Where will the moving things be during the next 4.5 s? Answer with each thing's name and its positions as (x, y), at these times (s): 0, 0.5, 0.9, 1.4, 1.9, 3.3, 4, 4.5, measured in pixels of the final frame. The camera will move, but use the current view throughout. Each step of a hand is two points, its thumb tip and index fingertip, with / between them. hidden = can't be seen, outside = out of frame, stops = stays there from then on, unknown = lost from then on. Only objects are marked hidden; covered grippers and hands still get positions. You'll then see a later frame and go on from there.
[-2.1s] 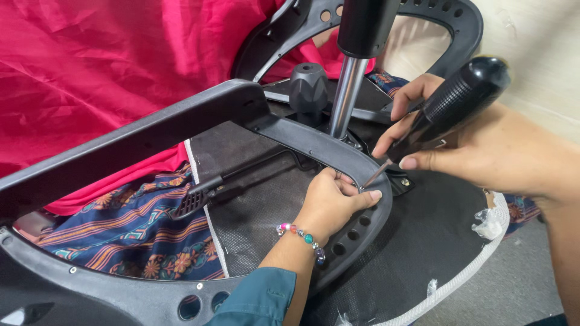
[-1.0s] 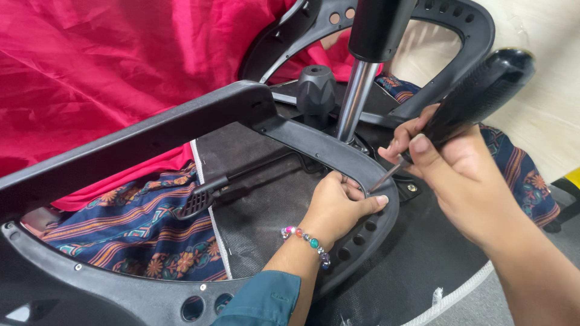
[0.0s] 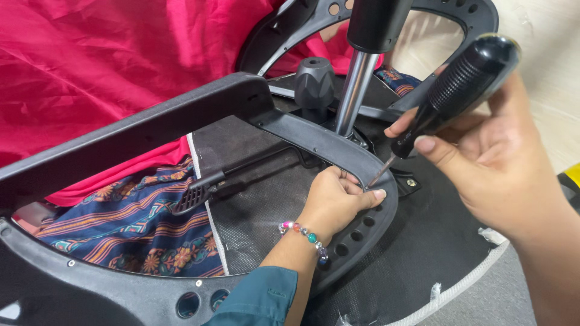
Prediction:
black-handled screwdriver: (444, 104) (444, 111) (464, 112) (455, 99) (466, 104) (497, 131) (485, 127) (511, 109)
black plastic chair armrest frame: (227, 177) (226, 176) (225, 175) (227, 178) (227, 176) (222, 184) (233, 208) (227, 209)
left hand: (382, 196)/(357, 184) (381, 194)/(356, 182) (381, 195)/(357, 183) (380, 194)/(356, 182) (382, 195)/(357, 182) (383, 198)/(354, 183) (367, 175)/(358, 173) (363, 167)/(349, 169)
right hand: (421, 143)/(451, 74) (412, 151)/(417, 100) (427, 130)/(446, 83) (433, 134)/(451, 79) (445, 135)/(467, 81) (499, 119)/(537, 116) (510, 112)/(505, 122) (547, 103)/(536, 108)

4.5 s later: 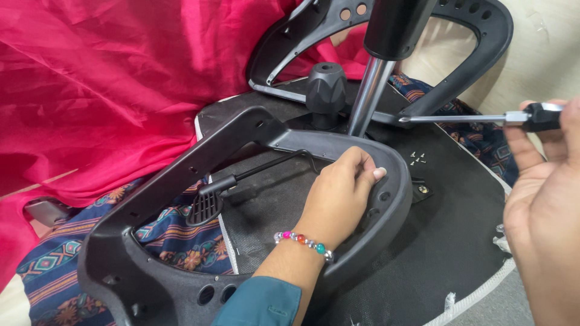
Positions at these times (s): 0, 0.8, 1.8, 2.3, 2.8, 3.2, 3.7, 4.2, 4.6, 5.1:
black-handled screwdriver: (535, 117) (542, 118) (417, 156) (438, 145) (450, 147) (444, 149) (452, 192) (460, 176) (506, 176) (542, 193)
black plastic chair armrest frame: (246, 210) (246, 210) (240, 217) (242, 218) (251, 212) (252, 211) (233, 213) (238, 189) (272, 173) (282, 175)
left hand: (382, 171)/(367, 173) (360, 161)/(355, 150) (374, 164)/(359, 117) (379, 165)/(382, 147) (394, 199)/(383, 200) (397, 205)/(381, 203) (386, 199)/(365, 198) (444, 201)/(427, 167) (497, 200)/(484, 150) (449, 294)/(418, 233)
right hand: (573, 112)/(561, 117) (578, 128)/(565, 122) (379, 172)/(389, 160) (400, 164)/(407, 162) (433, 166)/(436, 165) (425, 165)/(436, 170) (414, 153)/(411, 167) (435, 166)/(433, 163) (480, 158)/(472, 152) (505, 182)/(507, 177)

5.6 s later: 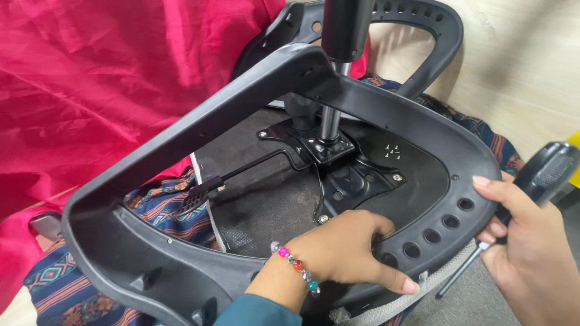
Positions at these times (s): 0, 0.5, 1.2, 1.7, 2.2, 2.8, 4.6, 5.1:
black-handled screwdriver: (521, 199) (535, 234) (539, 219) (517, 177) (474, 199) (487, 227) (542, 186) (510, 167)
black plastic chair armrest frame: (276, 186) (294, 191) (299, 196) (292, 198) (293, 204) (296, 204) (276, 215) (298, 204)
left hand: (408, 294)/(385, 259) (417, 318)/(400, 260) (387, 316)/(368, 282) (390, 320)/(369, 278) (382, 318)/(361, 276) (381, 319)/(373, 271) (431, 211)/(393, 180) (325, 84)/(303, 106)
right hand: (485, 186)/(483, 184) (498, 208)/(500, 209) (509, 197)/(515, 195) (553, 159)/(547, 125) (423, 234)/(488, 140) (434, 255)/(447, 224) (572, 176)/(566, 181) (508, 155)/(499, 161)

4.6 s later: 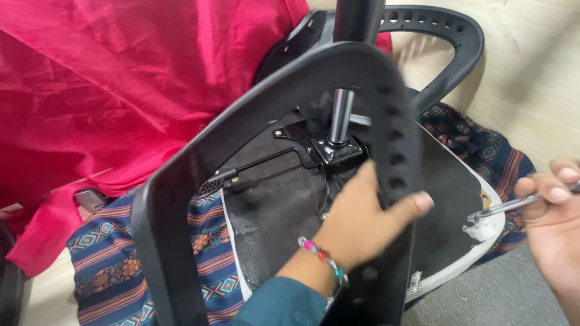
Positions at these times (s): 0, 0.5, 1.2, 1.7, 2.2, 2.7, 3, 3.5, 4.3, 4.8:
black-handled screwdriver: (553, 194) (509, 166) (439, 147) (427, 119) (370, 110) (370, 102) (365, 96) (352, 97) (347, 100) (338, 105)
black plastic chair armrest frame: (285, 195) (307, 189) (348, 215) (351, 205) (346, 191) (344, 187) (343, 186) (341, 184) stops
left hand: (427, 201)/(397, 173) (339, 80)/(319, 100) (278, 128)/(285, 145) (253, 138)/(285, 149) (267, 141)/(282, 154) (263, 138)/(287, 153) (258, 137)/(287, 151) (259, 137)/(287, 150) (268, 137)/(287, 148) (270, 139)/(287, 149)
right hand: outside/(578, 190) (507, 155)/(499, 161) (424, 145)/(415, 143) (400, 126)/(397, 121) (334, 125)/(341, 110) (330, 122)/(337, 107) (323, 117)/(331, 100) (308, 121)/(316, 104) (298, 123)/(305, 107) (299, 135)/(303, 119)

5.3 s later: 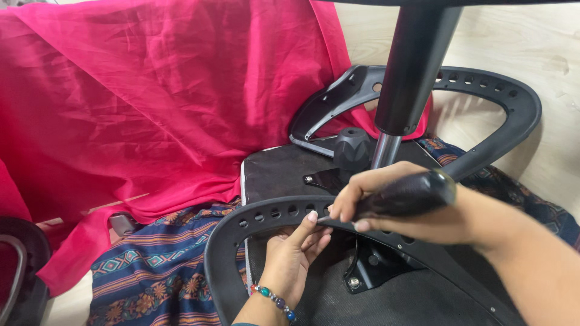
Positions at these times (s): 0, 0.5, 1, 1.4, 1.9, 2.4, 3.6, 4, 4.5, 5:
black-handled screwdriver: (391, 201) (371, 194) (357, 201) (367, 198) (365, 202) (371, 208) (363, 196) (364, 189) (357, 190) (354, 199)
right hand: (354, 231)/(347, 221) (330, 220)/(335, 207) (330, 222)/(334, 185) (329, 224)/(343, 200) (326, 228)/(339, 200) (336, 231)/(349, 188) (351, 219)/(363, 162) (363, 195)/(367, 169) (373, 202)/(357, 161) (357, 210)/(347, 178)

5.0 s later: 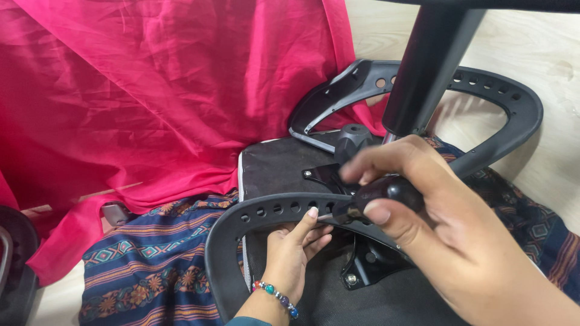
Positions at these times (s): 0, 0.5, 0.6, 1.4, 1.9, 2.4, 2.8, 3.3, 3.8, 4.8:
black-handled screwdriver: (373, 199) (376, 191) (383, 198) (364, 201) (374, 203) (381, 204) (386, 191) (388, 187) (375, 185) (381, 196)
right hand: (378, 211)/(366, 177) (420, 178)/(380, 168) (428, 180)/(388, 176) (423, 188)/(371, 165) (387, 207)/(389, 175) (432, 192)/(383, 174) (424, 182)/(419, 137) (450, 165)/(402, 157) (425, 174)/(398, 140) (367, 203)/(381, 165)

